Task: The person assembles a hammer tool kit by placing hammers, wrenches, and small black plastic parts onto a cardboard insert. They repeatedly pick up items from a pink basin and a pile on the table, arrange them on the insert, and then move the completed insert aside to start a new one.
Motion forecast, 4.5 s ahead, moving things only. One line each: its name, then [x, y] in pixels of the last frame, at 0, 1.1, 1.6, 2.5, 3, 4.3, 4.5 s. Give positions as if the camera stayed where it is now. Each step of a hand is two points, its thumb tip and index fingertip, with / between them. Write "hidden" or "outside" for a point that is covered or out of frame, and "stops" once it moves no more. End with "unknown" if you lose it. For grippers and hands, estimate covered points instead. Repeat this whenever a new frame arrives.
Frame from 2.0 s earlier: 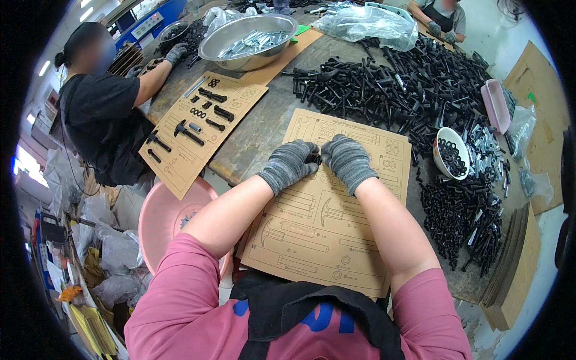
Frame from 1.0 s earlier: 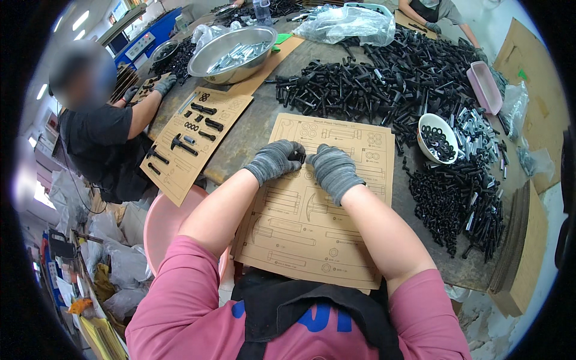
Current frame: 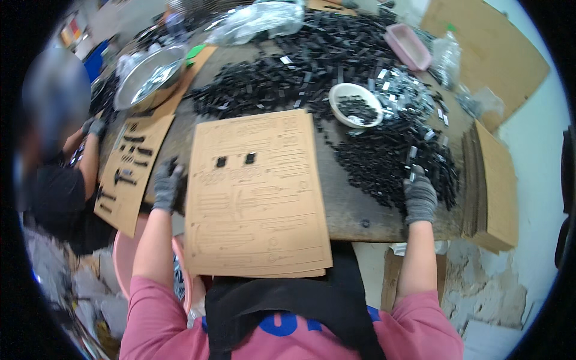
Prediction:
right hand: [407, 181]/[417, 167] [282, 190]/[280, 183] [372, 162]/[371, 151] [389, 83]/[387, 77] [470, 51]/[464, 53] [435, 132]/[439, 124] [438, 128]/[438, 117]

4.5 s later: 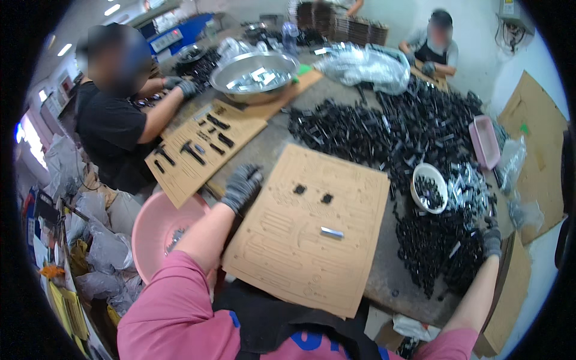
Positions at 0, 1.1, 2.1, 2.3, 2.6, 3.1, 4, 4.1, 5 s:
black hammer-shaped T-bolt: hidden [319, 213] [326, 240] stops
black hammer-shaped T-bolt: hidden hidden [368, 280] [325, 265] [293, 245] [275, 254] [277, 255] hidden hidden
left hand: [260, 175]/[259, 167] [311, 243]/[319, 229] [319, 251]/[320, 228] [313, 279]/[323, 251] [275, 258]/[280, 239] [249, 261]/[256, 241] [294, 257]/[301, 238] [309, 263]/[319, 245] [432, 255]/[445, 251]
right hand: [482, 228]/[486, 218] [330, 281]/[323, 268] [391, 255]/[399, 241] [365, 243]/[370, 229] [316, 245]/[316, 236] [303, 267]/[310, 263] [449, 286]/[456, 276] [458, 288]/[462, 275] [457, 288]/[461, 282]

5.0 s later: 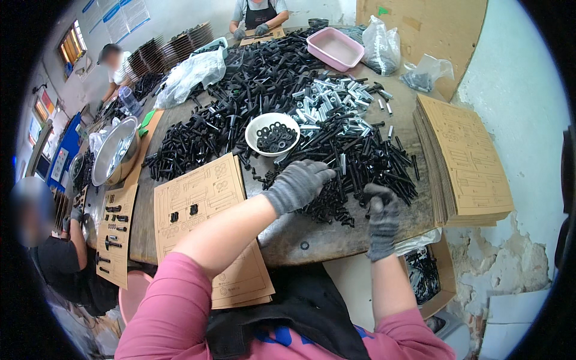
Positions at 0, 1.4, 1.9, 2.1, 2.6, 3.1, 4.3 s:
pair of long black bolts: hidden [220, 179] [221, 199] stops
left hand: [321, 187]/[333, 173] [219, 188]/[217, 183] [223, 205]/[223, 194] [222, 204]/[223, 194] [220, 206]/[223, 193] [174, 208]/[170, 196] [155, 232]/[153, 229]
right hand: [372, 198]/[374, 189] [363, 215]/[361, 207] [365, 216]/[364, 206] [365, 216]/[364, 206] [364, 217]/[362, 207] [294, 215]/[293, 203] [203, 251]/[201, 245]

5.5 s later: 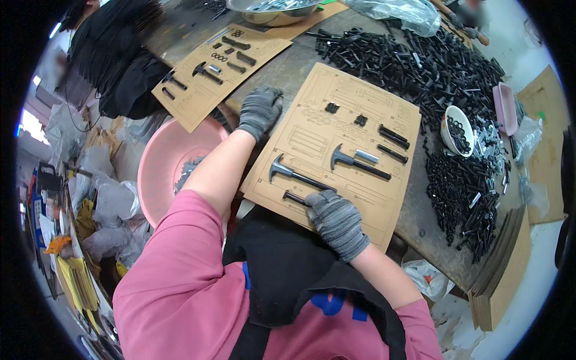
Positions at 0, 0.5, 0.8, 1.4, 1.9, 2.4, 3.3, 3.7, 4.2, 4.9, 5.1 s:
pair of short black bolts: hidden hidden hidden hidden hidden [339, 86] [335, 85] [339, 94] [342, 100] stops
pair of short black bolts: hidden hidden hidden hidden hidden [376, 99] [375, 104] [374, 108] [368, 112] stops
left hand: [280, 99]/[279, 93] [269, 98]/[269, 90] [304, 73]/[306, 57] [360, 80]/[364, 65] [360, 68]/[360, 60] [332, 87]/[331, 81] [329, 86]/[330, 79] [328, 98]/[336, 91] [331, 104]/[343, 97] [266, 93]/[269, 82] [204, 127]/[205, 118]
right hand: [311, 210]/[311, 202] [384, 211]/[388, 199] [413, 164]/[415, 156] [394, 88]/[390, 84] [401, 83]/[398, 79] [379, 105]/[380, 98] [378, 114]/[377, 107] [377, 118]/[378, 108] [370, 119]/[368, 110] [378, 116]/[379, 107] [386, 122]/[387, 114]

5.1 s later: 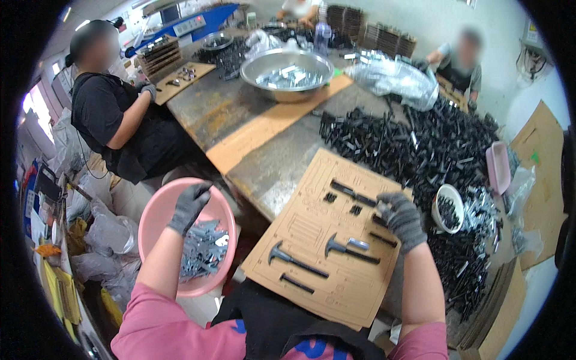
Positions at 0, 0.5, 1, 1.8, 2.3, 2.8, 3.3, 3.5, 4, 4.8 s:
flat silver wrenches: hidden hidden hidden hidden hidden hidden hidden [188, 239] [210, 214] [321, 260]
left hand: [208, 197]/[210, 188] [199, 242]/[192, 220] [205, 259]/[198, 236] [205, 253]/[201, 235] [200, 251]/[201, 248] [207, 251]/[208, 245] [193, 245]/[190, 240] [192, 242]/[187, 240] [201, 217]/[207, 226] [307, 275]/[323, 274]
right hand: [379, 207]/[381, 199] [374, 232]/[373, 222] [325, 182]/[328, 154] [302, 170]/[302, 159] [325, 201]/[327, 189] [337, 218]/[336, 204] [331, 235]/[328, 219] [334, 240]/[329, 226] [277, 254]/[275, 229] [326, 263]/[326, 249]

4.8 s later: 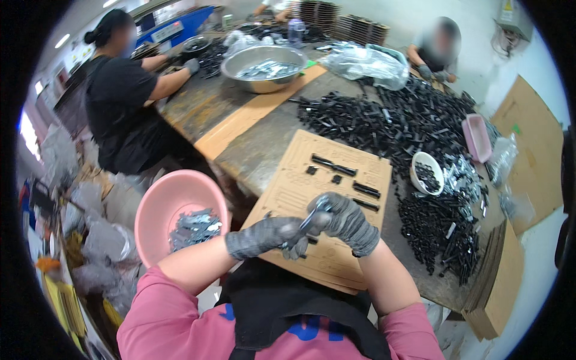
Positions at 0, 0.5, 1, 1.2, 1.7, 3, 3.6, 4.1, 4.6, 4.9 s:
flat silver wrenches: [308, 220] [306, 143] [300, 150] stops
left hand: [296, 230]/[312, 235] [299, 151]/[297, 150] [300, 159]/[290, 153] [295, 159]/[288, 154] [298, 159]/[291, 155] [312, 147]/[320, 145] [314, 150]/[312, 151] [314, 147]/[315, 144] [243, 219]/[243, 207] [236, 233]/[238, 228]
right hand: [313, 220]/[312, 210] [402, 171]/[404, 159] [416, 177]/[418, 169] [415, 177]/[416, 170] [421, 166]/[422, 162] [333, 155]/[331, 149] [324, 155]/[326, 154] [364, 165]/[364, 161] [378, 236]/[380, 224] [384, 235]/[381, 223]

